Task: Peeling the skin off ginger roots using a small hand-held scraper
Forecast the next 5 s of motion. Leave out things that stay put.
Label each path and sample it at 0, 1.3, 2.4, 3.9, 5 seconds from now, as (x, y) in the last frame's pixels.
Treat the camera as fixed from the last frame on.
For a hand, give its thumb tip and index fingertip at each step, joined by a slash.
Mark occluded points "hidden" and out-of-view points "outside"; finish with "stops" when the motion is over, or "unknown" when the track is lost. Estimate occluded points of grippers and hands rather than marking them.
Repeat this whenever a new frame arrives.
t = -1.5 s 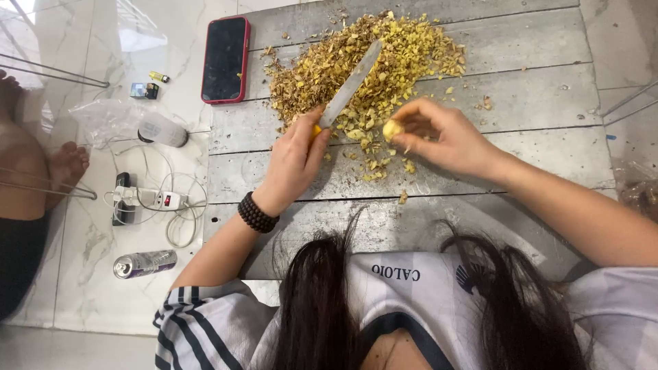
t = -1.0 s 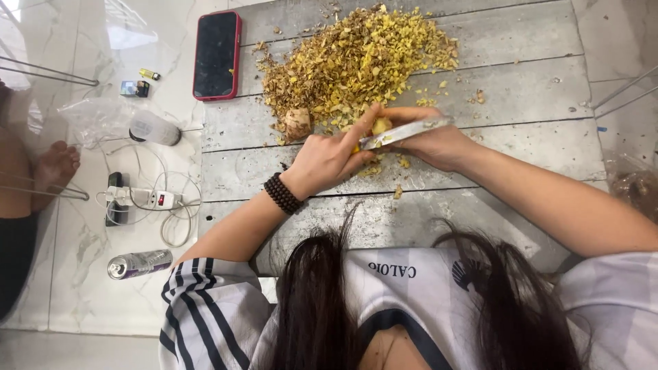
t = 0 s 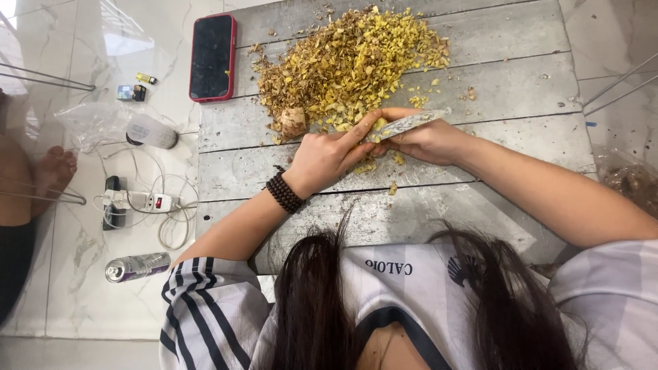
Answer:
right hand: (387, 137)/(365, 122) (385, 138)/(371, 128) (386, 137)/(375, 120) stops

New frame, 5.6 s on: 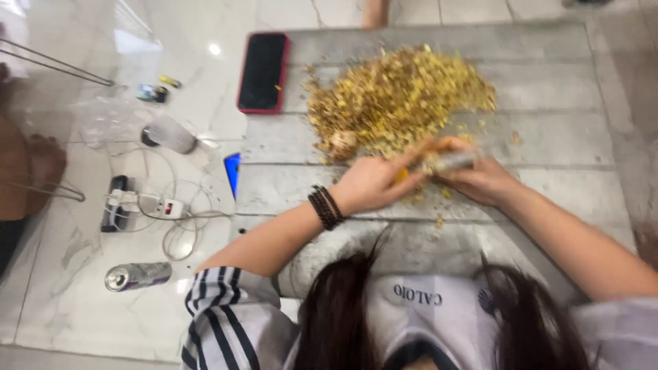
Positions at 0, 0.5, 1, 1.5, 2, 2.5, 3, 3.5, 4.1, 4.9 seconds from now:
left hand: (424, 182)/(424, 151) (421, 184)/(433, 146) stops
right hand: (439, 176)/(435, 152) (451, 177)/(432, 159) stops

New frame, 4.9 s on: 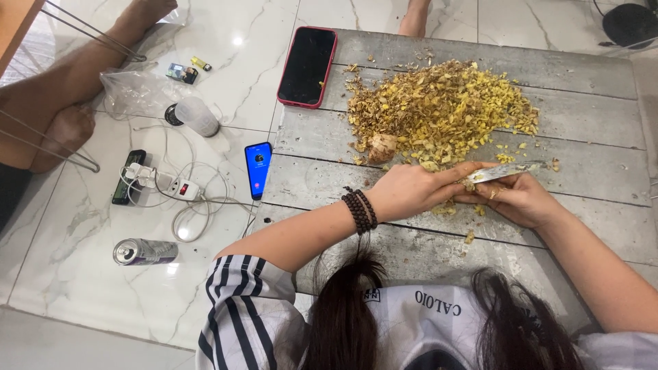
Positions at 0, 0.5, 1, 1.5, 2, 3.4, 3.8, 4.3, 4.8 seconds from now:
knife with yellow handle: (481, 176) (483, 177) (482, 191) (483, 178) (482, 185) (480, 184) (474, 185) (477, 194) (476, 192)
small peeled yellow ginger piece: (470, 184) (466, 183) (469, 179) (462, 182) (458, 182) (457, 183) (457, 181) (461, 182) (455, 180)
left hand: (462, 193)/(478, 158) (459, 192)/(474, 159) (459, 200)/(474, 158) (456, 185)/(474, 162) (456, 192)/(470, 165) (452, 191)/(470, 165) (449, 194)/(464, 169) (452, 196)/(468, 168) (452, 201)/(467, 167)
right hand: (484, 191)/(468, 170) (482, 192)/(465, 171) (482, 194)/(462, 172) (479, 194)/(469, 169) (473, 198)/(456, 173) (465, 198)/(446, 174) (469, 197)/(451, 171) (482, 196)/(462, 172) (466, 192)/(452, 167)

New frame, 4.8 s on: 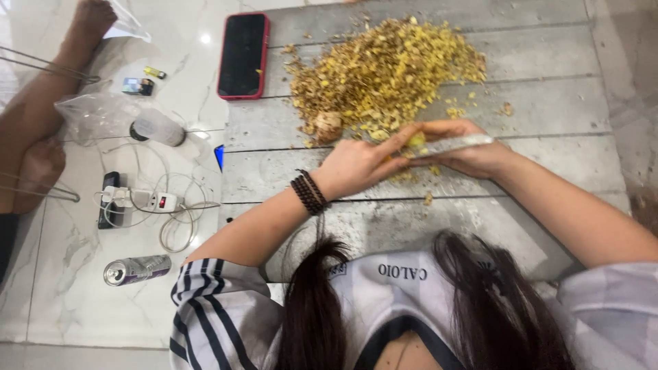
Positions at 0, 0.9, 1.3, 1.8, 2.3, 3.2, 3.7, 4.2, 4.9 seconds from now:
knife with yellow handle: (429, 149) (418, 133) (418, 134) (420, 132) (424, 133) (415, 149) (419, 144) (421, 145) (416, 140)
small peeled yellow ginger piece: (415, 140) (402, 138) (399, 140) (401, 137) (402, 133) stops
left hand: (407, 164)/(417, 126) (396, 149)/(408, 121) (398, 150)/(411, 121) (400, 148)/(413, 120) (399, 151)/(395, 91) (401, 161)/(401, 116) (399, 159)/(410, 123) (398, 162)/(409, 126) (396, 154)/(406, 123)
right hand: (428, 150)/(411, 128) (417, 149)/(403, 120) stops

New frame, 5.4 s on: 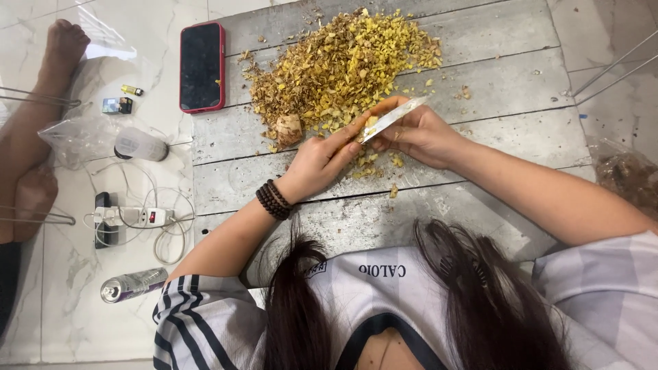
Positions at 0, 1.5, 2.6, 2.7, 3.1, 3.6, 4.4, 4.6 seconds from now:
knife with yellow handle: (377, 127) (381, 134) (381, 138) (382, 138) (379, 126) (380, 129) (387, 139) (381, 128)
small peeled yellow ginger piece: (371, 123) (374, 128) (370, 131) (371, 132) (371, 139) (368, 140) (372, 134) (371, 140)
left hand: (356, 144)/(366, 115) (367, 149)/(361, 105) (365, 154)/(369, 117) (366, 153)/(369, 115) (361, 149)/(369, 119) (361, 151)/(367, 120) (367, 156)/(372, 116) (358, 148)/(367, 120)
right hand: (384, 131)/(370, 110) (385, 126)/(361, 123) (383, 126)/(365, 121) (384, 126)/(367, 119) (384, 137)/(367, 131) (383, 141)/(368, 139) (381, 144)/(363, 128) (386, 145)/(367, 133)

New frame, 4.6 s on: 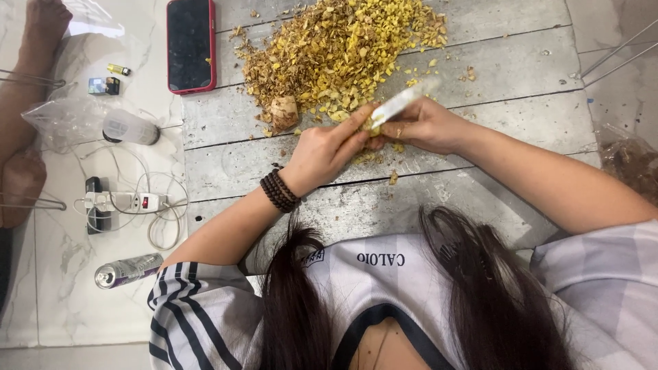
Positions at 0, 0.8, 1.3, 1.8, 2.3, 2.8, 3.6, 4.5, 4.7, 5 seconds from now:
small peeled yellow ginger piece: (373, 126) (371, 123) (373, 111) stops
left hand: (360, 134)/(369, 105) (364, 131)/(372, 96) (367, 136)/(362, 92) (368, 142)/(369, 99) (365, 131)/(372, 97) stops
right hand: (388, 131)/(369, 118) (381, 134)/(366, 121) (388, 128)/(368, 100) (389, 127)/(371, 102) (389, 127)/(378, 114) (388, 129)/(373, 106) (390, 125)/(377, 107) (387, 123)/(368, 102) (390, 124)/(377, 100) (386, 120)/(374, 105)

